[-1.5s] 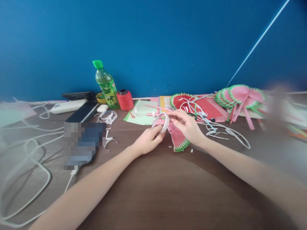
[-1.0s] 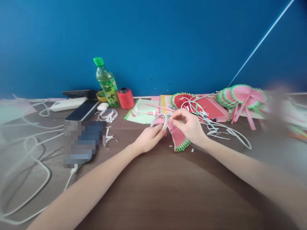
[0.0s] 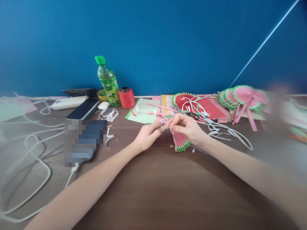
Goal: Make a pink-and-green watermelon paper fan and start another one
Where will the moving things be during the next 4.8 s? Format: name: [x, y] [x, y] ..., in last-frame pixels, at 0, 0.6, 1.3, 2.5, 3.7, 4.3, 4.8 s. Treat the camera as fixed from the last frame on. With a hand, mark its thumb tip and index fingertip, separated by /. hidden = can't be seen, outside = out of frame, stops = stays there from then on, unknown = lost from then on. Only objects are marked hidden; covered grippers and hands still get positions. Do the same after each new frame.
white tape roll: [158, 127] [147, 119] [143, 122] stops
pink-and-green pleated paper fan: [180, 137] [180, 137] [177, 132] [168, 127] [166, 131] [164, 123] [164, 122]
left hand: [160, 130]/[160, 136] [153, 120]/[151, 127] [161, 123]/[161, 119] [164, 126]/[164, 121] [168, 130]/[174, 134] [166, 127]/[164, 126] [166, 126]/[161, 125]
right hand: [170, 127]/[175, 127] [174, 117]/[175, 118] [171, 127]/[172, 101] [167, 133]/[175, 106] [169, 132]/[162, 130] [175, 124]/[173, 121] [171, 120]/[172, 122]

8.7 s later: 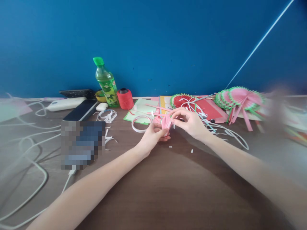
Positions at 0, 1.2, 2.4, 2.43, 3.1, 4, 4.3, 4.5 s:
right hand: [171, 120]/[172, 121] [169, 123]/[173, 120] [172, 121]/[172, 121] [172, 122]/[172, 121] [172, 122]/[173, 116] [171, 122]/[168, 114] [171, 122]/[171, 114] [172, 122]/[174, 117]

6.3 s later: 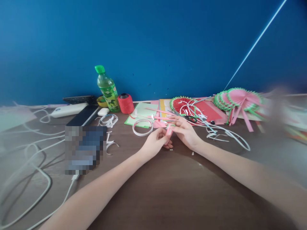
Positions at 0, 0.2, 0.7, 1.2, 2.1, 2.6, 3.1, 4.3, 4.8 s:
pink-and-green pleated paper fan: [169, 130] [169, 131] [168, 130] [163, 125] stops
left hand: [171, 136]/[169, 138] [170, 136]/[169, 137] [169, 135]/[168, 136] [167, 131]/[164, 130] [170, 135]/[164, 133] [171, 135]/[164, 132] [173, 135]/[165, 133] [172, 133]/[165, 133] [171, 134]/[162, 132]
right hand: [171, 128]/[170, 118] [171, 127]/[169, 120] [170, 126]/[168, 122] [170, 131]/[165, 126] [169, 131]/[165, 128] [169, 133]/[162, 130] [169, 132]/[162, 129] [169, 131]/[162, 128] [171, 132]/[166, 132]

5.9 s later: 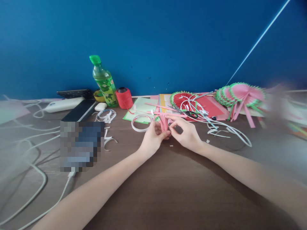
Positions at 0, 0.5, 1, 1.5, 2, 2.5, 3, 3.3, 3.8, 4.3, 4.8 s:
pink-and-green pleated paper fan: [164, 123] [162, 120] [160, 117] [161, 117] [163, 120] [166, 119] [171, 126] [171, 127] [171, 129] stops
left hand: [172, 131]/[163, 128] [165, 125]/[159, 124] [161, 123]/[159, 122] [163, 123]/[160, 122] [167, 126]/[162, 123] [163, 127]/[161, 117] [166, 129]/[165, 119] [165, 127]/[165, 122] [164, 129]/[165, 125] [164, 129]/[165, 125] [163, 132]/[163, 129]
right hand: [172, 128]/[171, 131] [181, 116]/[181, 118] [188, 112]/[182, 112] [180, 116]/[178, 112] [170, 123]/[169, 123] [169, 126]/[170, 117] [168, 129]/[166, 121] [167, 131]/[167, 121] [169, 131]/[165, 125] [169, 131]/[166, 125] [169, 132]/[164, 127]

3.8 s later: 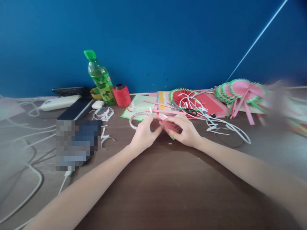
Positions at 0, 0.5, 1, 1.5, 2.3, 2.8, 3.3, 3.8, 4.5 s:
left hand: [163, 127]/[163, 122] [162, 127]/[164, 123] [161, 130]/[162, 127] [156, 125]/[158, 124] [156, 127]/[158, 128] [159, 126]/[162, 128] [162, 123]/[159, 123] [163, 127]/[161, 126] [159, 122]/[158, 123]

